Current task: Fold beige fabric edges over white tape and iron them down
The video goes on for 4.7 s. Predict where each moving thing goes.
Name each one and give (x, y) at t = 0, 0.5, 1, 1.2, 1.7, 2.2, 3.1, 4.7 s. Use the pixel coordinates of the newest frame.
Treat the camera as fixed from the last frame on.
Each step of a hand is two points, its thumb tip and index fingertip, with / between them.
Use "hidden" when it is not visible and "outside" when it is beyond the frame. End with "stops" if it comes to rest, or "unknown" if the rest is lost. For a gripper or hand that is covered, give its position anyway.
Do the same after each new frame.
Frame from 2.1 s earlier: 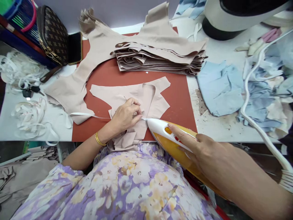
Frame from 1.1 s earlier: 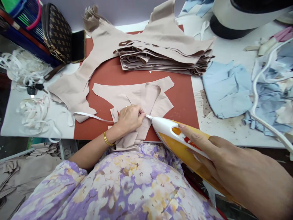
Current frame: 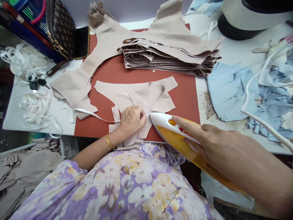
yellow and white iron: (192, 145) (189, 138) (184, 134) (182, 131) (177, 133) (177, 146) (203, 144) hidden
beige fabric garment piece: (142, 103) (140, 105) (138, 106) (137, 106) (135, 105) (134, 105) (132, 107) (140, 107)
long white tape strip: (95, 115) (93, 115) (92, 116) (93, 116) (92, 116) (91, 115) (75, 109) (73, 109)
left hand: (142, 114)/(141, 116) (138, 116)/(138, 118) (132, 115)/(132, 117) (132, 115)/(132, 117) (132, 114)/(132, 117) (131, 117)/(132, 118) (106, 100)/(104, 92) (136, 110)/(137, 109)
right hand: (202, 136)/(175, 118) (199, 132)/(169, 117) (193, 130)/(165, 117) (190, 128)/(163, 116) (185, 130)/(159, 116) (181, 137)/(157, 119) (203, 136)/(171, 119) unknown

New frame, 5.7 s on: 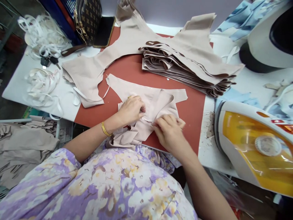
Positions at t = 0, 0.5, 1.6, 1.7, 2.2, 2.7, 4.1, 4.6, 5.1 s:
beige fabric garment piece: (146, 109) (146, 104) (145, 109) (143, 110) (142, 112) (141, 113) (138, 112) stops
short white tape piece: (148, 121) (178, 154) hidden hidden hidden hidden hidden hidden hidden
left hand: (141, 112)/(143, 113) (151, 117)/(158, 121) (139, 109)/(142, 108) (136, 101)/(138, 102) (125, 117)/(130, 112) (129, 113)/(132, 111) (114, 125)/(121, 120) (120, 125)/(121, 124) (123, 142)/(127, 129)
right hand: (155, 125)/(155, 128) (182, 163)/(186, 168) (150, 119)/(150, 118) (155, 118)/(152, 118) (152, 133)/(152, 128) (152, 135)/(150, 133) unknown

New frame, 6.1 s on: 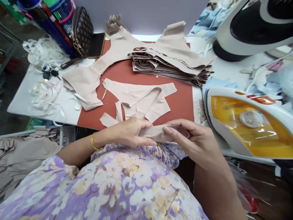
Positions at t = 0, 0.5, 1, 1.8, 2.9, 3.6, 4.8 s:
left hand: (156, 146)/(152, 137) (158, 118)/(150, 118) (147, 120)/(139, 124) (148, 120)/(140, 125) (148, 120)/(140, 125) (146, 119)/(139, 123) (146, 118)/(143, 120)
right hand: (163, 129)/(162, 129) (157, 113)/(156, 109) (162, 129)/(160, 126) (156, 130)/(154, 125) (155, 129)/(153, 123) (152, 122)/(154, 125) (154, 119)/(155, 125)

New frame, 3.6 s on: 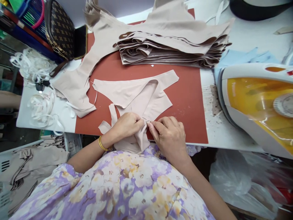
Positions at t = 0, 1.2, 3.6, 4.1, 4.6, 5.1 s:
yellow and white iron: (266, 107) (266, 107) (177, 136) (186, 138) stops
beige fabric garment piece: (136, 107) (137, 107) (128, 117) (117, 108) (113, 106) (116, 104)
left hand: (143, 121)/(134, 126) (142, 119)/(140, 122) (131, 115)/(132, 109) (106, 129)/(105, 129) (98, 112)/(102, 113) (102, 108)/(106, 112)
right hand: (149, 123)/(152, 126) (151, 119)/(153, 126) (176, 126)/(167, 109) (115, 137)/(109, 125) (116, 116)/(115, 112) (122, 113)/(124, 108)

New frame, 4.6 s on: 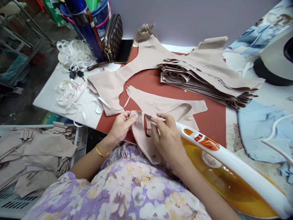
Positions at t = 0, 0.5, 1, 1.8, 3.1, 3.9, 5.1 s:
beige fabric garment piece: (153, 115) (154, 114) (153, 114) (158, 116) (160, 116) (159, 116) (157, 116)
left hand: (141, 117)/(137, 118) (147, 114)/(142, 118) (147, 119)/(143, 122) (149, 123)/(144, 126) (149, 123)/(145, 127) (147, 120)/(144, 124) (146, 120)/(143, 122)
right hand: (152, 125)/(149, 120) (153, 124)/(154, 119) (156, 133)/(152, 127) (157, 139)/(153, 129) (156, 137)/(152, 126) (158, 136)/(152, 128) (157, 135)/(152, 133)

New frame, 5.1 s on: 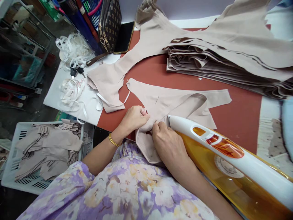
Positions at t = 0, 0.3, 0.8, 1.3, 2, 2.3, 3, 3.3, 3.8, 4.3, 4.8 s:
yellow and white iron: (233, 171) (233, 171) (233, 171) (200, 155) (192, 139) (192, 139) (188, 135) (185, 131) (196, 121) (231, 159) (217, 136)
beige fabric garment piece: (160, 111) (160, 111) (161, 117) (159, 109) (168, 105) stops
left hand: (148, 116)/(144, 118) (147, 116)/(143, 118) (150, 116)/(145, 113) (146, 116)/(150, 105) (163, 129)/(159, 116) (162, 127)/(158, 115) (161, 122)/(155, 110) (159, 117)/(155, 105) (161, 101)/(159, 91) (170, 136)/(167, 126) (161, 120)/(158, 109)
right hand: (160, 132)/(156, 130) (158, 129)/(156, 130) (212, 158)/(211, 131) (207, 147)/(179, 121) (198, 139)/(167, 115) (197, 137)/(166, 113) (189, 129)/(168, 110) (182, 123)/(165, 105) (182, 103)/(168, 89) (212, 147)/(177, 126) (186, 125)/(169, 111)

